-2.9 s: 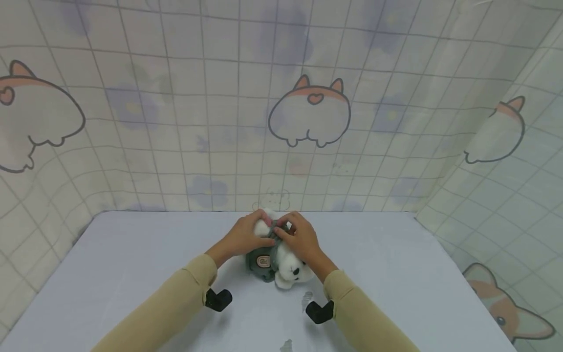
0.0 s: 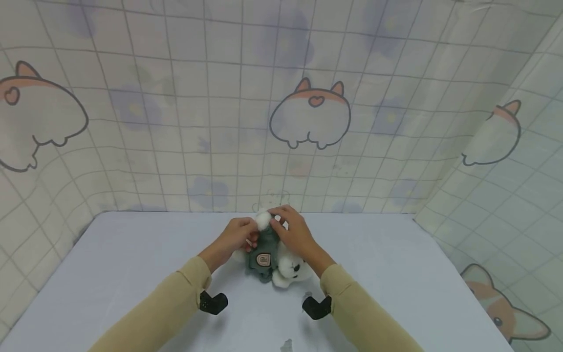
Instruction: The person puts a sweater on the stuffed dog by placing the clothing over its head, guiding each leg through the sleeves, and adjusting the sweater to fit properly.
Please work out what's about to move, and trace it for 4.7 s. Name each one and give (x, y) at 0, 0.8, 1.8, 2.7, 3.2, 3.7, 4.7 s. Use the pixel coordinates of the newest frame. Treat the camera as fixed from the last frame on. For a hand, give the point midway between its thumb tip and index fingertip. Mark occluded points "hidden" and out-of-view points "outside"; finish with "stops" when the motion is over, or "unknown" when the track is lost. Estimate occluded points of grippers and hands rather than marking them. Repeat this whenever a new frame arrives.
white stuffed dog: (276, 257) (276, 256) (281, 246) (276, 256) (267, 255) stops
small green sweater: (263, 255) (262, 254) (280, 230) (288, 248) (280, 248) stops
left hand: (258, 229) (245, 230) (249, 223) (261, 225) (264, 224) (269, 227) (274, 231)
right hand: (267, 215) (262, 218) (307, 220) (308, 260) (302, 253) (297, 226) (300, 238)

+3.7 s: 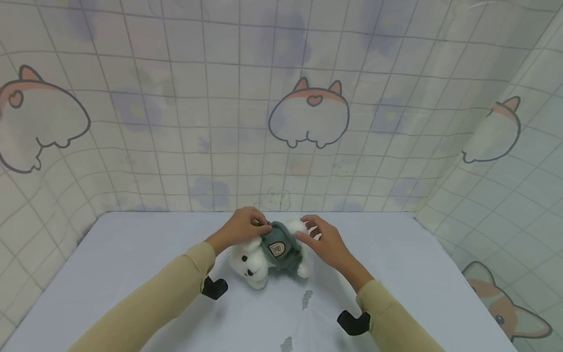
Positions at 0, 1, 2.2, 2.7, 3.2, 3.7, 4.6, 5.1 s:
left hand: (269, 227) (274, 230) (278, 225) (276, 225) (286, 215) (276, 222) (293, 215) (292, 218)
right hand: (297, 225) (300, 237) (285, 227) (287, 224) (289, 232) (290, 224) (294, 216) (293, 217)

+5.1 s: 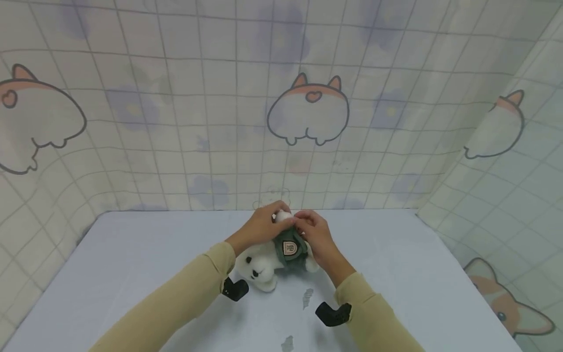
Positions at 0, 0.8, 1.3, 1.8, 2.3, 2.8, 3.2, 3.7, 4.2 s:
white stuffed dog: (274, 255) (276, 253) (276, 252) (275, 252) (270, 236) (263, 232) (263, 234) (258, 228) (257, 226)
small green sweater: (290, 246) (291, 248) (290, 247) (288, 250) (272, 237) (260, 238) (258, 239) (256, 230) (256, 229)
left hand: (292, 216) (274, 215) (255, 232) (259, 238) (246, 217) (244, 202) (262, 206) (257, 202) (254, 203)
right hand: (293, 215) (304, 210) (303, 219) (305, 220) (295, 216) (287, 229) (278, 249) (268, 250) (270, 233)

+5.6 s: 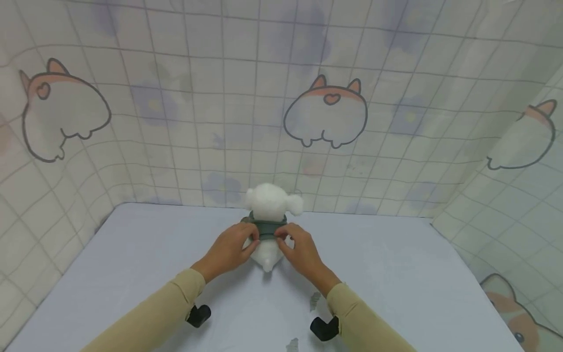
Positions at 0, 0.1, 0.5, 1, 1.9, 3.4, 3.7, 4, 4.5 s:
small green sweater: (267, 229) (268, 229) (267, 233) (267, 240) (265, 232) (269, 233) stops
left hand: (259, 239) (258, 240) (255, 246) (251, 254) (260, 253) (258, 229) (261, 227) (263, 226) (266, 226)
right hand: (276, 235) (276, 236) (279, 242) (281, 257) (277, 250) (282, 227) (281, 229) (278, 237) (288, 236)

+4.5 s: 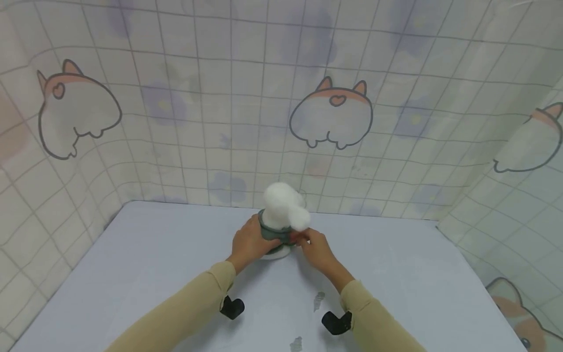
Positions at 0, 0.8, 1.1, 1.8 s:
white stuffed dog: (281, 221) (283, 228) (286, 232) (303, 215)
small green sweater: (276, 236) (283, 243) (285, 248) (303, 232)
left hand: (271, 226) (275, 230) (279, 234) (287, 220)
right hand: (293, 235) (300, 225) (298, 233) (307, 225)

